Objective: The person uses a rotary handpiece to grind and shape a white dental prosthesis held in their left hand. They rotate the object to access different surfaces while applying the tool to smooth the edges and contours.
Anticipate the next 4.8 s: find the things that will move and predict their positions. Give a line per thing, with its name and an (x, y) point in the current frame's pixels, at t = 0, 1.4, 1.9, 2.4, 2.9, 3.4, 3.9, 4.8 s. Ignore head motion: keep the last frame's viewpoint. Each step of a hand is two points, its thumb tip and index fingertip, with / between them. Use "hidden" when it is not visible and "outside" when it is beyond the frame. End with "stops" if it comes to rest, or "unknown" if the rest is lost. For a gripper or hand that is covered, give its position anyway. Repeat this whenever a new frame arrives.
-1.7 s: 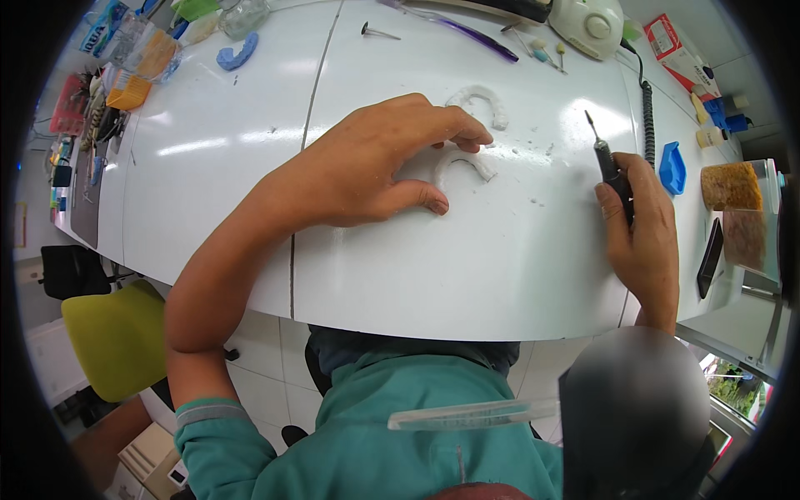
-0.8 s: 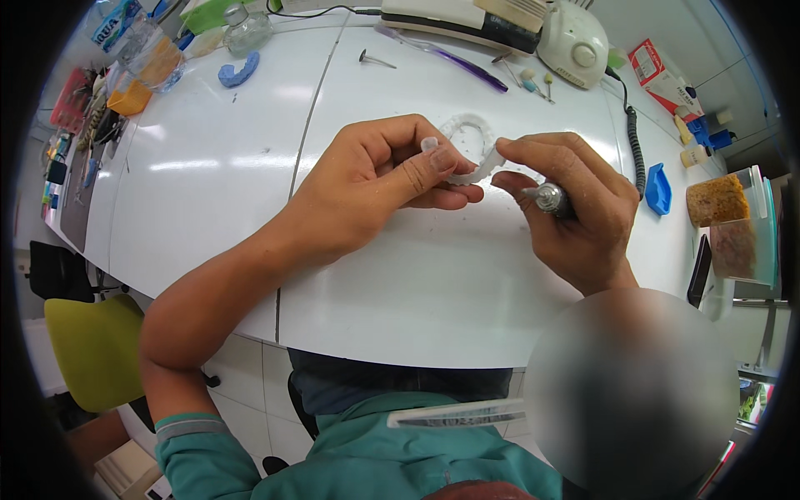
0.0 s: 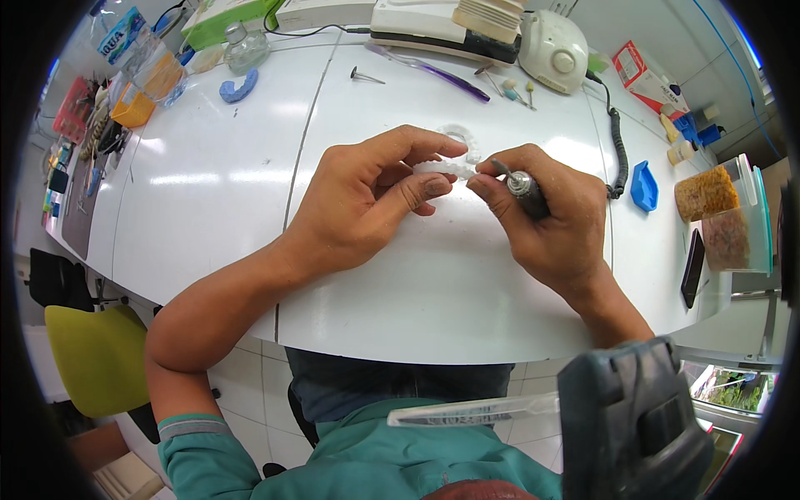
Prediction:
white horseshoe-shaped dental prosthesis: (446, 167) (489, 234) (502, 232) (502, 231) (504, 235) (497, 247) stops
black rotary handpiece: (528, 194) (512, 207) (519, 202) (517, 204) (521, 203) (523, 209) stops
left hand: (438, 178)/(459, 158) (461, 237)/(479, 226) (468, 233)/(486, 214) (469, 231)/(487, 215) (470, 233)/(486, 221) (473, 249)/(482, 254) (474, 249)/(483, 258) (472, 252)/(486, 247)
right hand: (484, 189)/(495, 173) (439, 260)/(508, 208) (447, 254)/(509, 207) (447, 250)/(503, 210) (452, 250)/(511, 210) (454, 284)/(525, 212) (457, 291)/(524, 214) (454, 284)/(521, 217)

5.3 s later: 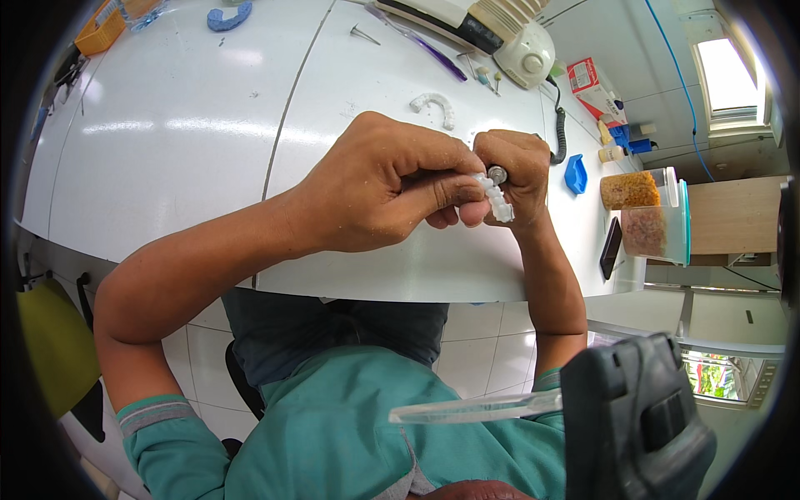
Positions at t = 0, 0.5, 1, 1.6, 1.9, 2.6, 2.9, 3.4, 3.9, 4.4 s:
left hand: (478, 193)/(481, 192) (474, 192)/(477, 192) (470, 190)/(475, 187) (466, 188)/(476, 183) stops

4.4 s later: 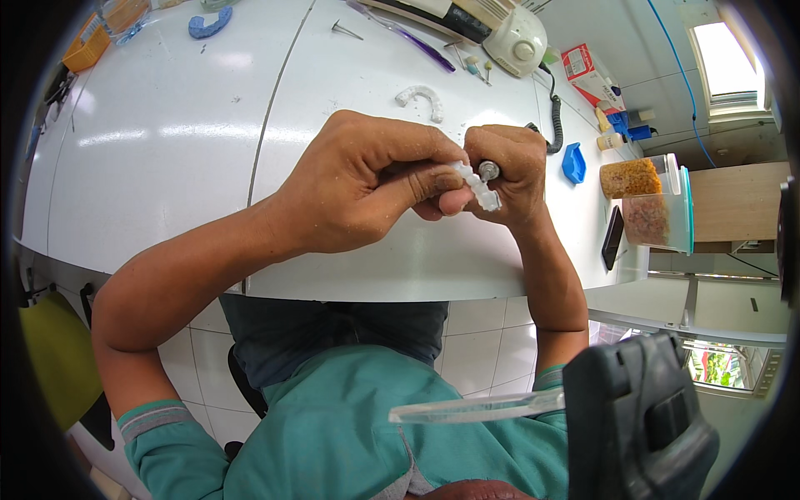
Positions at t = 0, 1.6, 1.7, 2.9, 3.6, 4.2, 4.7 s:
white horseshoe-shaped dental prosthesis: (478, 185) (476, 180) (476, 180) (455, 144) (454, 134) (461, 140) (472, 164)
black rotary handpiece: (489, 170) (501, 156) (507, 151) (521, 180) (529, 163) (527, 144) (496, 159)
left hand: (450, 185)/(462, 173) (446, 177)/(463, 167) (444, 173)/(463, 163) (440, 156)/(448, 138) (433, 146)/(442, 118) (436, 146)/(448, 126) (442, 160)/(455, 147)
right hand: (425, 204)/(481, 174) (428, 205)/(490, 164) (434, 203)/(493, 160) (460, 152)/(469, 143) (469, 149)/(485, 145) (459, 178)/(502, 144) (440, 218)/(482, 168)

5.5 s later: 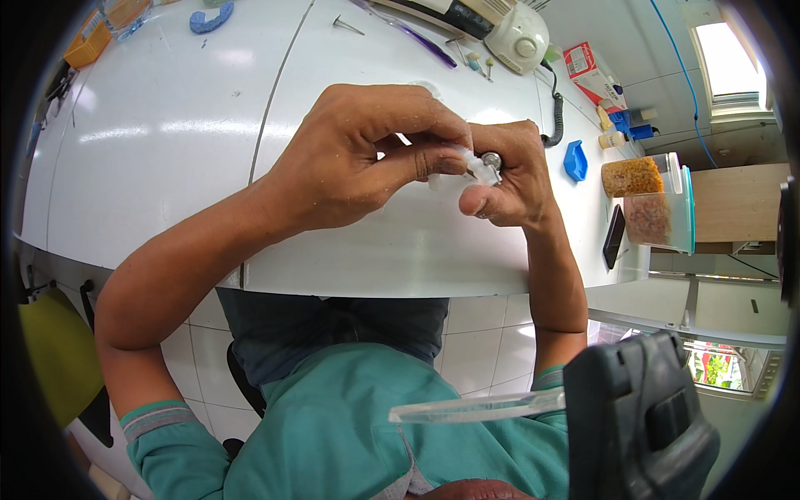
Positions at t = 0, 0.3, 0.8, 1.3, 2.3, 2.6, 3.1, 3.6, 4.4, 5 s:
right hand: (443, 218)/(452, 165) (444, 221)/(452, 166) (444, 221)/(458, 168) (443, 224)/(476, 171) (438, 220)/(478, 175) (441, 221)/(477, 177) (440, 221)/(478, 174) (440, 223)/(475, 176) stops

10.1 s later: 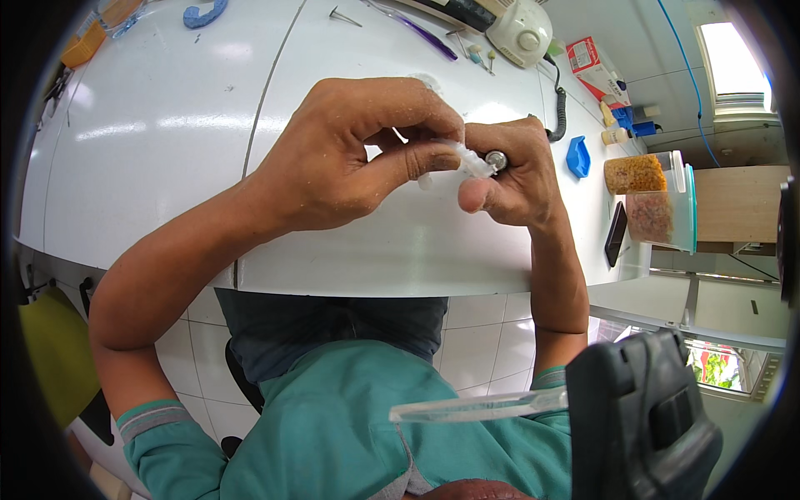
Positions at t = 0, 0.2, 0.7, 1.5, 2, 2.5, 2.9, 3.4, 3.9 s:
left hand: (441, 162)/(447, 146) (442, 163)/(447, 147) (442, 163)/(446, 144) (442, 155)/(449, 138) (442, 154)/(447, 136) (429, 149)/(449, 135) (424, 152)/(448, 142) stops
right hand: (440, 216)/(469, 171) (440, 216)/(467, 171) (440, 213)/(470, 172) (441, 208)/(478, 171) (437, 204)/(482, 168) (431, 202)/(496, 162) (426, 215)/(486, 166) (426, 218)/(482, 167) (429, 222)/(479, 169)

